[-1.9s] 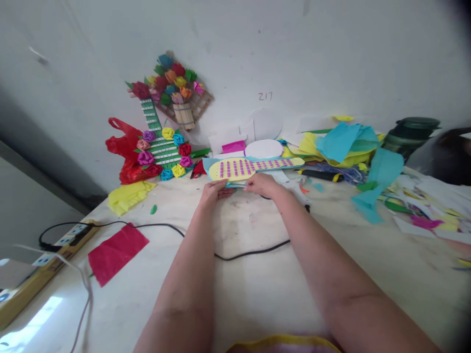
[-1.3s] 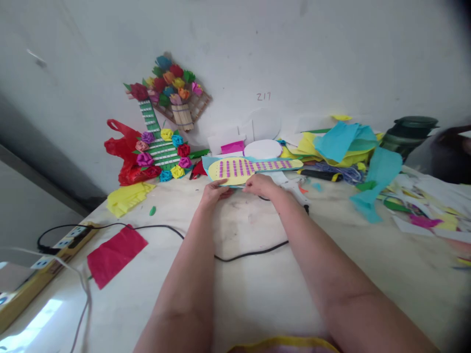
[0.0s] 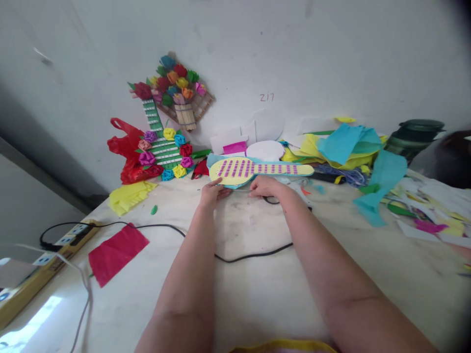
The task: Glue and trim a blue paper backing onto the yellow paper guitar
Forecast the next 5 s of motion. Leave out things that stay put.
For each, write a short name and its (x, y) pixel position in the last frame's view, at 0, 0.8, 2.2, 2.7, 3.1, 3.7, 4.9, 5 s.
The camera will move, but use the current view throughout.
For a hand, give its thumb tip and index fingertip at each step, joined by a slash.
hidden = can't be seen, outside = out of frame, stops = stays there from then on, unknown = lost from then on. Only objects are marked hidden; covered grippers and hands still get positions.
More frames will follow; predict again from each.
left hand: (226, 185)/(222, 179) (227, 184)/(207, 179) (228, 187)/(230, 185) (225, 185)/(228, 184) (220, 185)/(218, 186) (221, 182)/(218, 187) (225, 185)/(225, 182) (226, 184)/(225, 183)
right hand: (252, 196)/(255, 198) (233, 187)/(232, 185) (236, 189)/(229, 186) stops

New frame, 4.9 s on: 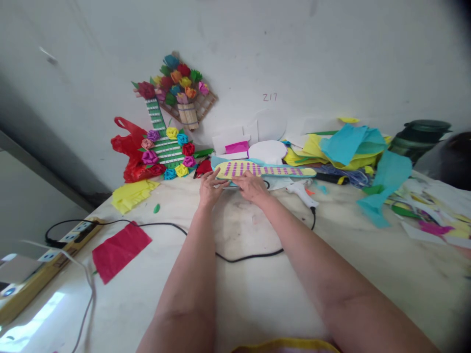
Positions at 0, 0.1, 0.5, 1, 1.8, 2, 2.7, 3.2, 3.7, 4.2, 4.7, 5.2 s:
left hand: (228, 184)/(227, 182) (228, 184)/(228, 183) (229, 183)/(227, 183) (224, 185)/(220, 174) (227, 183)/(222, 175) (226, 183)/(222, 174) (225, 185)/(223, 174) (226, 184)/(228, 179) stops
right hand: (241, 188)/(230, 182) (241, 188)/(231, 182) (240, 188)/(231, 184) (241, 188)/(231, 182) (241, 189)/(230, 185) (240, 189)/(231, 184) (241, 189)/(231, 183) (243, 190)/(233, 184) (240, 174)/(249, 174) (248, 186)/(244, 184) (244, 187)/(241, 184) (244, 186)/(240, 182)

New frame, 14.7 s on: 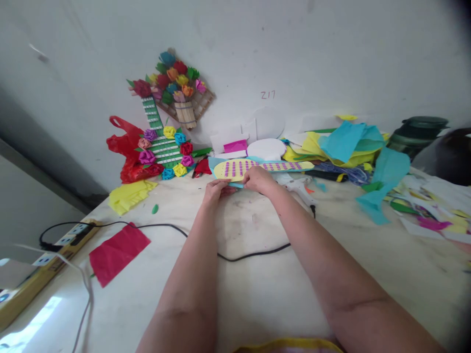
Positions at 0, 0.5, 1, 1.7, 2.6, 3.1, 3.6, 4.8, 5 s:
right hand: (247, 185)/(243, 184) (256, 187)/(249, 185) (242, 184)/(237, 177) (248, 183)/(243, 182) (245, 179)/(245, 179) (240, 174)/(245, 175) (235, 189)/(238, 185) (238, 182)/(240, 181) (238, 182)/(239, 181)

